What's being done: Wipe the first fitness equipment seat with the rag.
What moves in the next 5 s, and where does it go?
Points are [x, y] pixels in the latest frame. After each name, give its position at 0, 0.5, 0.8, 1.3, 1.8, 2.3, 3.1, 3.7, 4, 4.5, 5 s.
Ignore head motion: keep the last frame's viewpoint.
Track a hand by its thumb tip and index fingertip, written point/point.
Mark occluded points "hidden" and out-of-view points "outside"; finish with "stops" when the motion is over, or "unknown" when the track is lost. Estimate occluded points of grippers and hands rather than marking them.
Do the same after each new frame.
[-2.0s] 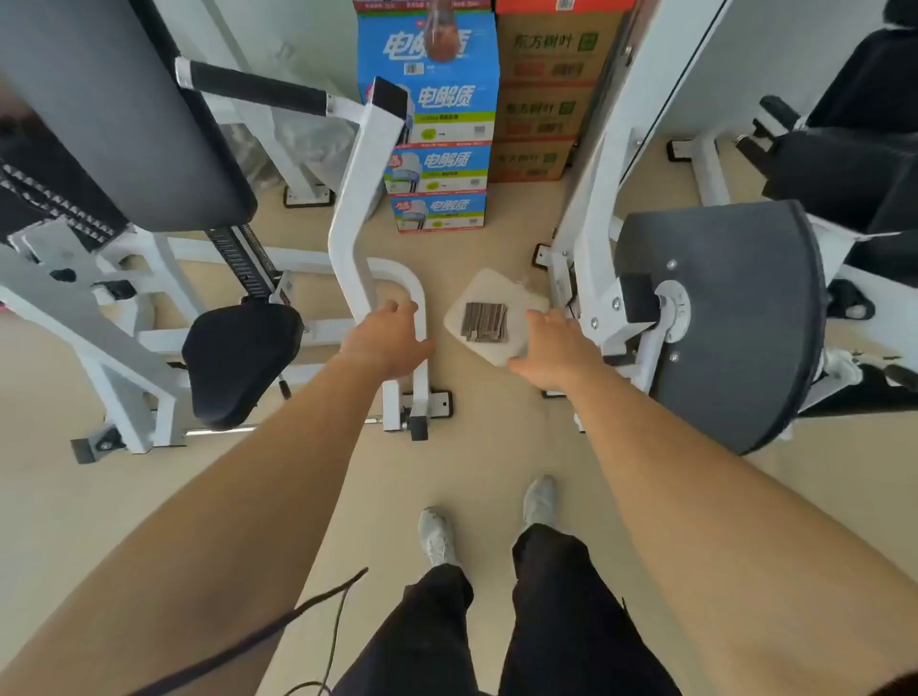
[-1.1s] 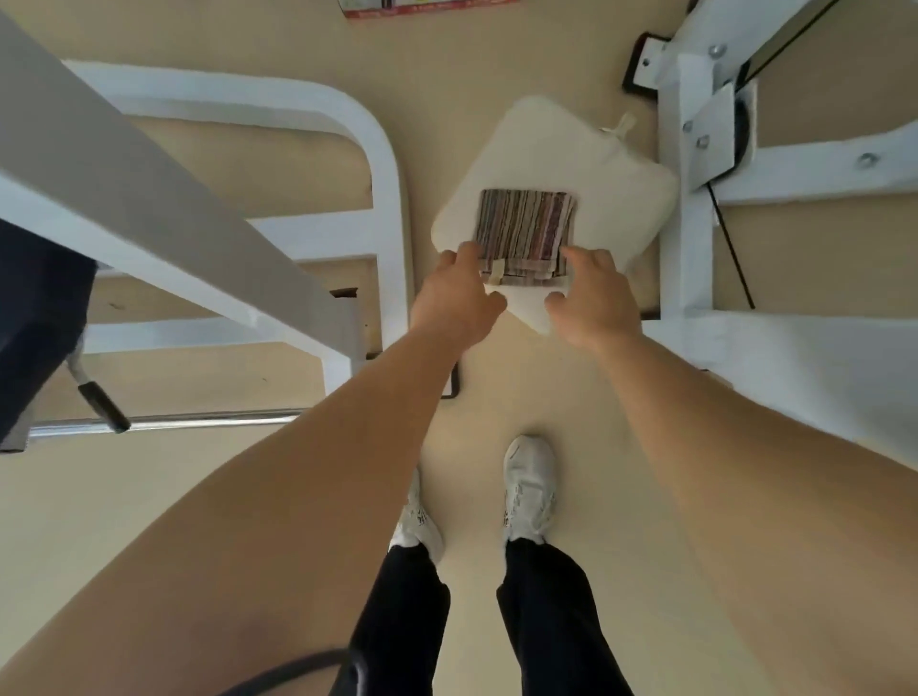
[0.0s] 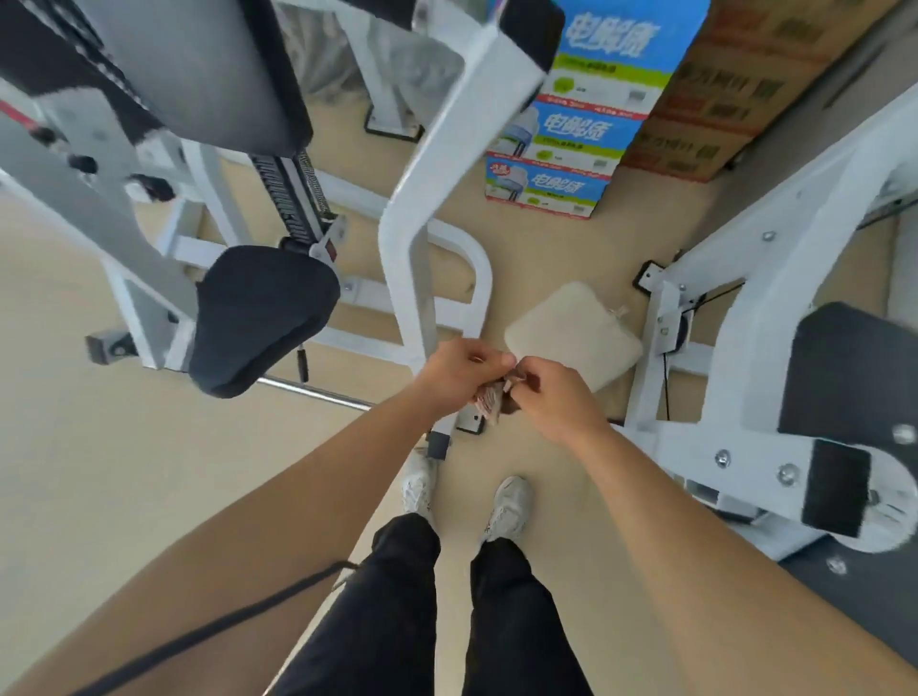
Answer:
striped multicolored rag: [496, 395] [246, 500] [94, 469] [153, 424] [200, 203] [235, 278] [249, 306] [233, 335] [261, 289] [237, 330] [286, 276]
left hand: [515, 360]/[503, 379] [207, 482]/[197, 474] [80, 495]/[79, 474] [101, 417]/[114, 422] [136, 205]/[157, 205] [203, 305]/[207, 313] [238, 305]/[237, 282] [223, 341]/[232, 318] [246, 286]/[245, 266] [226, 338]/[239, 312] [275, 256]/[282, 248]
right hand: [515, 383]/[517, 395] [209, 440]/[213, 461] [96, 500]/[122, 476] [193, 422]/[200, 418] [246, 218]/[242, 212] [269, 308]/[274, 314] [253, 311]/[274, 289] [232, 339]/[257, 318] [264, 285]/[285, 265] [240, 332]/[264, 309] [290, 257]/[314, 259]

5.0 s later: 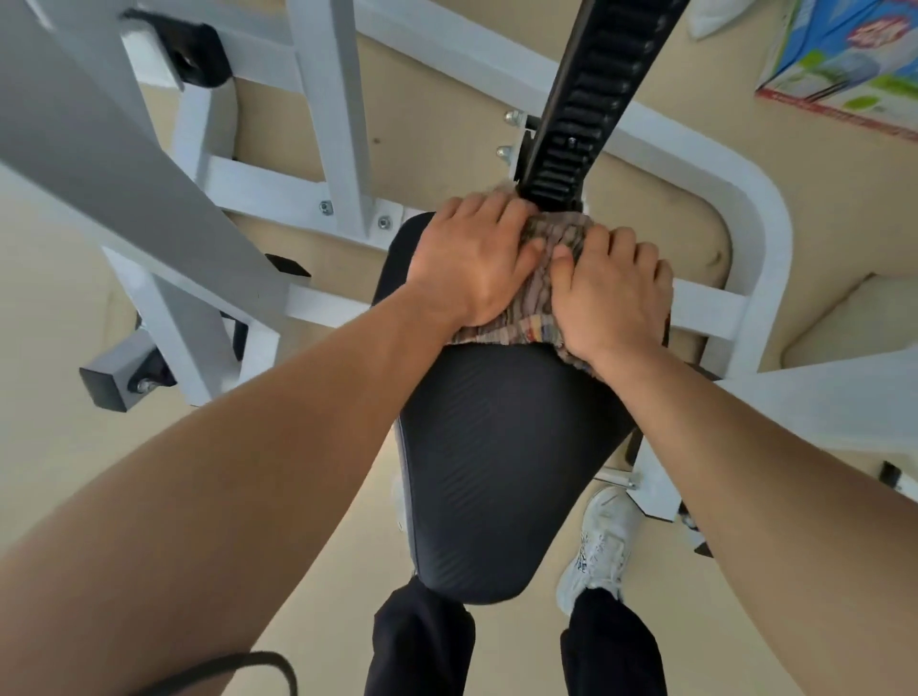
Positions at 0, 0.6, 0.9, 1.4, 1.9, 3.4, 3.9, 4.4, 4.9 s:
striped multicolored rag: [538, 284] [497, 280] [613, 317] [449, 278] [419, 315] [438, 471] [471, 537] [490, 532] [526, 483]
left hand: [537, 243]/[523, 216] [483, 230]/[461, 218] [615, 264]/[597, 243] [455, 205]/[445, 226] [396, 276]/[398, 252] [395, 465]/[419, 430] [422, 558]/[406, 502] [462, 609]/[412, 543] [519, 493]/[536, 423]
right hand: [570, 245]/[594, 243] [526, 251]/[545, 220] [650, 294]/[662, 298] [458, 241]/[481, 201] [399, 318]/[420, 247] [421, 486]/[422, 404] [465, 575]/[462, 503] [506, 558]/[513, 515] [557, 499]/[605, 454]

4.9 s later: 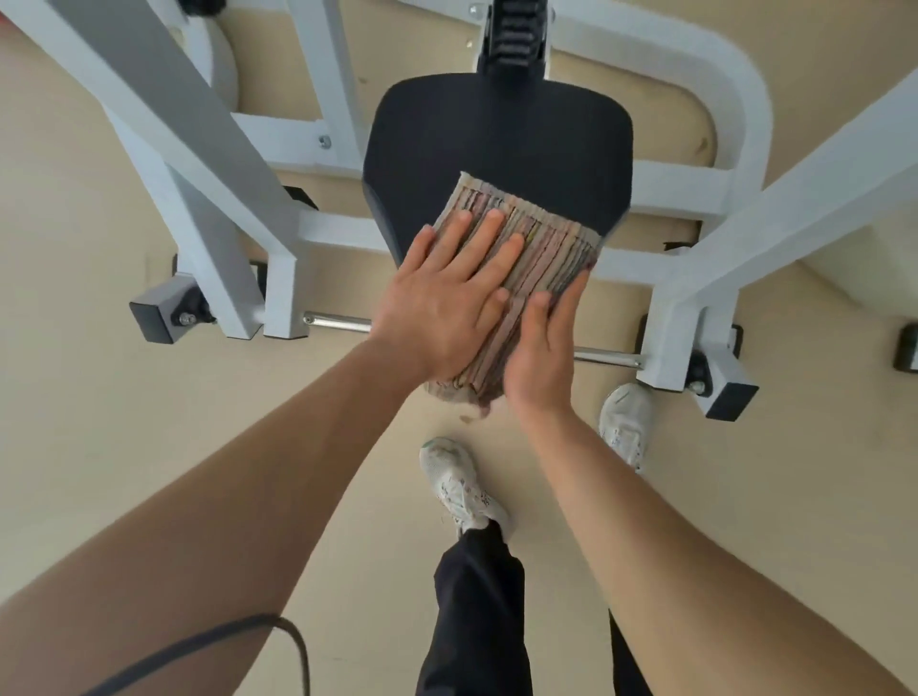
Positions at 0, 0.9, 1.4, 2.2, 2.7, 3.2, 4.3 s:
striped multicolored rag: [509, 287] [532, 292] [595, 182] [591, 156] [599, 178] [573, 232] [477, 310]
left hand: [501, 285]/[510, 229] [528, 296]/[535, 240] [609, 163]/[602, 113] [596, 129]/[579, 92] [612, 169]/[603, 122] [584, 235]/[583, 180] [457, 373]/[461, 291]
right hand: [536, 291]/[580, 264] [559, 299]/[562, 276] [638, 156]/[606, 153] [627, 126]/[598, 131] [627, 176]/[604, 170] [606, 221]/[592, 213] [446, 371]/[501, 313]

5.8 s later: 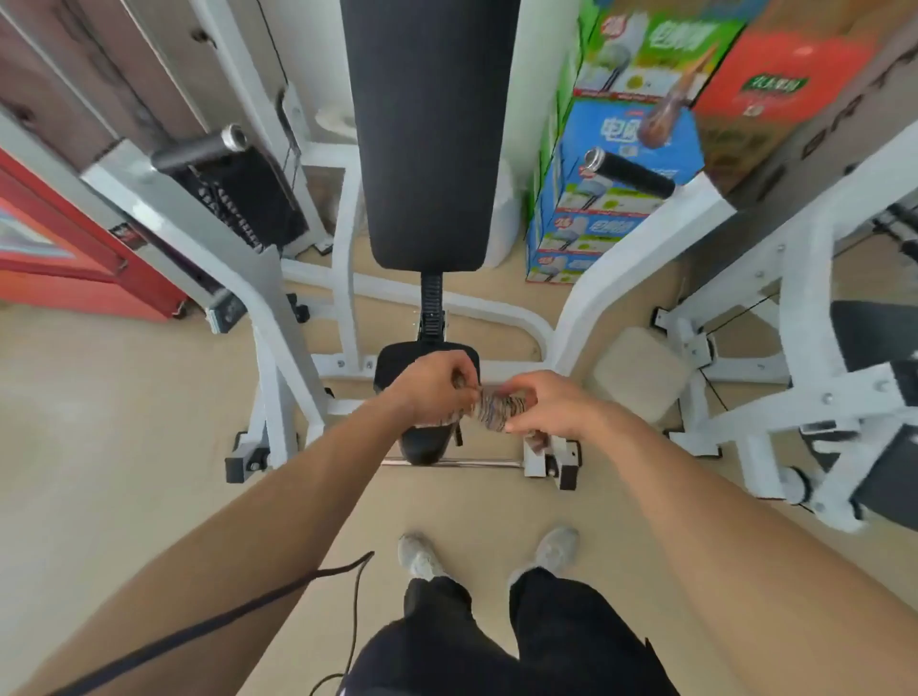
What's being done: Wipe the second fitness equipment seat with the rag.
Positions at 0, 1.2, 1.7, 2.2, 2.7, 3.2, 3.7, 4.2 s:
striped multicolored rag: [496, 410] outside outside outside outside outside outside outside
left hand: [476, 394]/[474, 389] outside outside outside outside outside outside outside
right hand: [507, 428]/[492, 393] outside outside outside outside outside outside outside

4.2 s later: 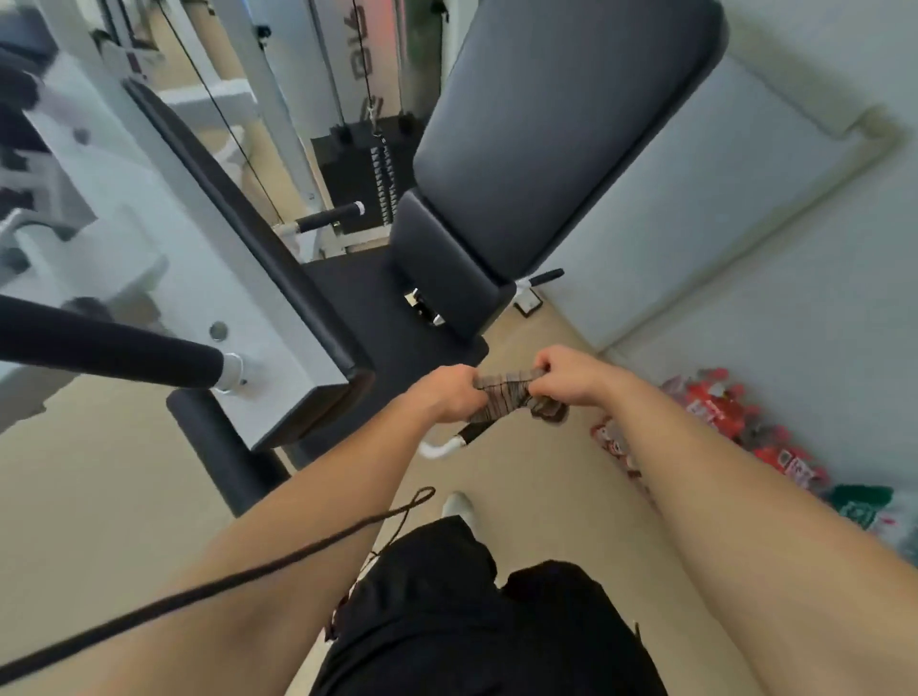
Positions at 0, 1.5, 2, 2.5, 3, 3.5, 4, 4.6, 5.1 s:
striped multicolored rag: [511, 395] [363, 331] [361, 338] [311, 300] [324, 375] [293, 347] [368, 335] [387, 340] [345, 317]
left hand: [481, 394]/[479, 399] [366, 330]/[340, 321] [364, 343]/[336, 330] [308, 303]/[281, 290] [325, 377]/[289, 371] [300, 361]/[263, 355] [374, 336]/[345, 326] [392, 345]/[372, 327] [349, 325]/[320, 316]
right hand: [536, 387]/[537, 385] [374, 330]/[367, 306] [375, 336]/[370, 310] [319, 294]/[313, 269] [329, 369]/[304, 349] [300, 345]/[280, 320] [382, 335]/[375, 310] [392, 334]/[388, 311] [343, 306]/[329, 283]

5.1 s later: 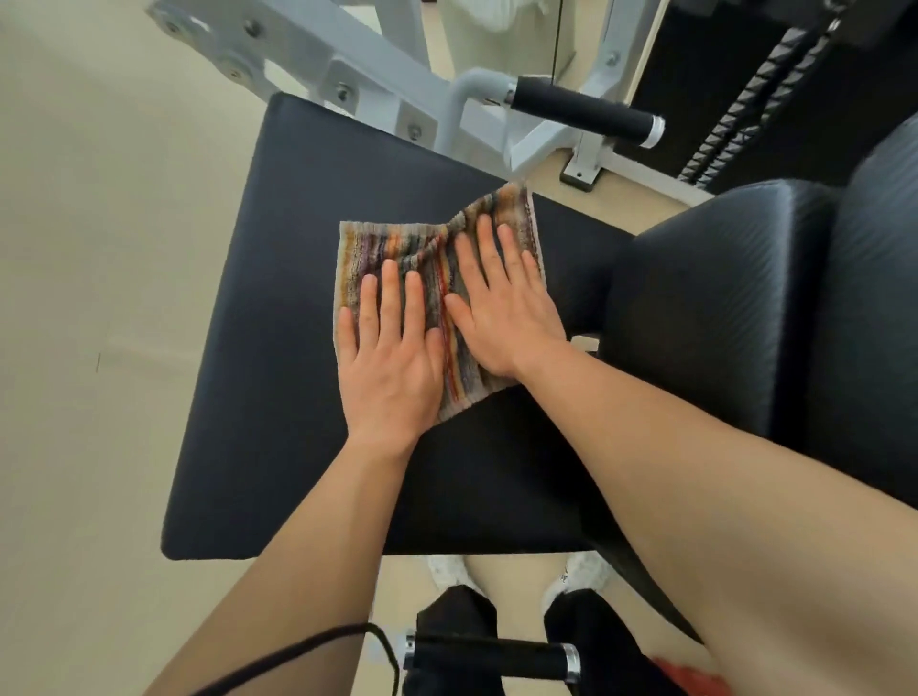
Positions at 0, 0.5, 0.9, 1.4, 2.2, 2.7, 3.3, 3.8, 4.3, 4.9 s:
striped multicolored rag: [438, 309] [399, 185] [374, 157] [333, 160] [398, 169] [467, 191] [603, 262] [631, 284] [618, 272] [523, 225]
left hand: [427, 329]/[401, 277] [389, 185]/[355, 137] [347, 101]/[327, 134] [329, 100]/[315, 129] [356, 120]/[341, 147] [427, 131]/[419, 155] [623, 216]/[603, 236] [654, 242]/[641, 262] [632, 227]/[625, 237] [507, 176]/[518, 181]
right hand: [451, 289]/[467, 232] [398, 171]/[390, 120] [386, 136]/[368, 120] [355, 112]/[353, 130] [407, 142]/[415, 153] [485, 172]/[457, 176] [636, 237]/[629, 264] [651, 264]/[647, 293] [652, 262]/[644, 285] [528, 199]/[515, 210]

